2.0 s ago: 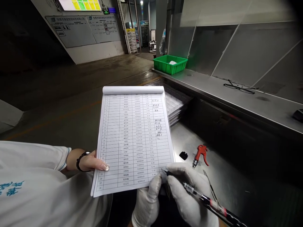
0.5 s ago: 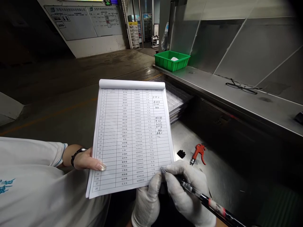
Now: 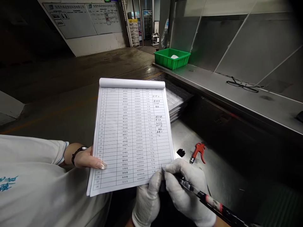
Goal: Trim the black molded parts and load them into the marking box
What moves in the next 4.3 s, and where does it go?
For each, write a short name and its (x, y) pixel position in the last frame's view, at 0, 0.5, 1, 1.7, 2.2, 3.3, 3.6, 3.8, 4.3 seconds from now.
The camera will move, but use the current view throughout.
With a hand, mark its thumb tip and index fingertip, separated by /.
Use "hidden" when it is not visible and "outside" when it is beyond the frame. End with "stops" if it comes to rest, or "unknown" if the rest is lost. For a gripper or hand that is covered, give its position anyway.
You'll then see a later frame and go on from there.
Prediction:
black pen: (203, 197) (205, 199) (207, 199) (208, 199) (206, 199) (205, 200) (207, 200) (209, 200) (209, 198)
left hand: (157, 168)/(154, 154) (159, 167)/(156, 154) (160, 167)/(159, 154) (160, 167)/(159, 157) (160, 168)/(159, 159) (159, 167)/(157, 155) (160, 168)/(159, 156) (159, 168)/(157, 155) (159, 167)/(156, 153)
right hand: (166, 174)/(167, 178) (168, 173)/(166, 176) (170, 173)/(168, 177) (171, 172)/(171, 177) (171, 174)/(169, 177) (169, 172)/(170, 177) (171, 173)/(172, 179) (173, 171)/(174, 175) (174, 170)/(172, 174)

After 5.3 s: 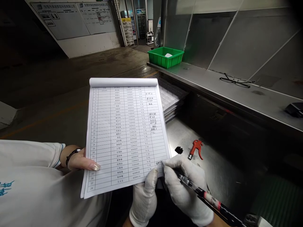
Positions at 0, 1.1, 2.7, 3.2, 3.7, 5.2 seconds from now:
black molded part: hidden hidden hidden (146, 168) (155, 160) hidden

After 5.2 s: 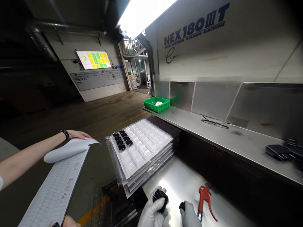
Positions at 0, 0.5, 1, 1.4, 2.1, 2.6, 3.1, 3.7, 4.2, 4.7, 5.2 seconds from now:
black molded part: hidden hidden (174, 150) (178, 155) (172, 162) (177, 169) (176, 171) (179, 173) (177, 171) (169, 166) (175, 167)
black molded part: (183, 206) (182, 197) (181, 188) (184, 186) (186, 184) (207, 152) (203, 141) (190, 132) (195, 162) (199, 183) (190, 175)

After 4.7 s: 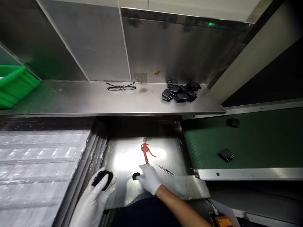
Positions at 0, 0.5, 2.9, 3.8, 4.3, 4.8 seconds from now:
black molded part: (103, 180) (93, 189) (116, 172) stops
black molded part: (136, 176) (124, 185) (139, 175) (135, 186) (132, 188) (122, 193)
metal trimming knife: (166, 170) (164, 169) (163, 171) (149, 194) hidden hidden
left hand: (113, 177)/(109, 168) (91, 176)/(106, 172) (135, 181)/(137, 167) (134, 168)/(143, 170) (127, 167)/(139, 175) (122, 174)/(128, 172)
right hand: (144, 174)/(143, 169) (167, 171)/(165, 169) (158, 170)/(156, 175) (150, 200)/(148, 216) unknown

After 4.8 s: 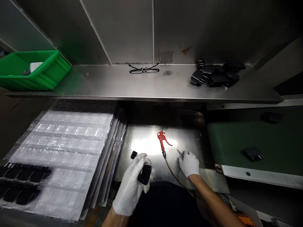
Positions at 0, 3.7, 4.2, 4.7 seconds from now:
black molded part: (145, 173) hidden (143, 151) (130, 157)
red air blow gun: (162, 139) (221, 201) (193, 192) (176, 187)

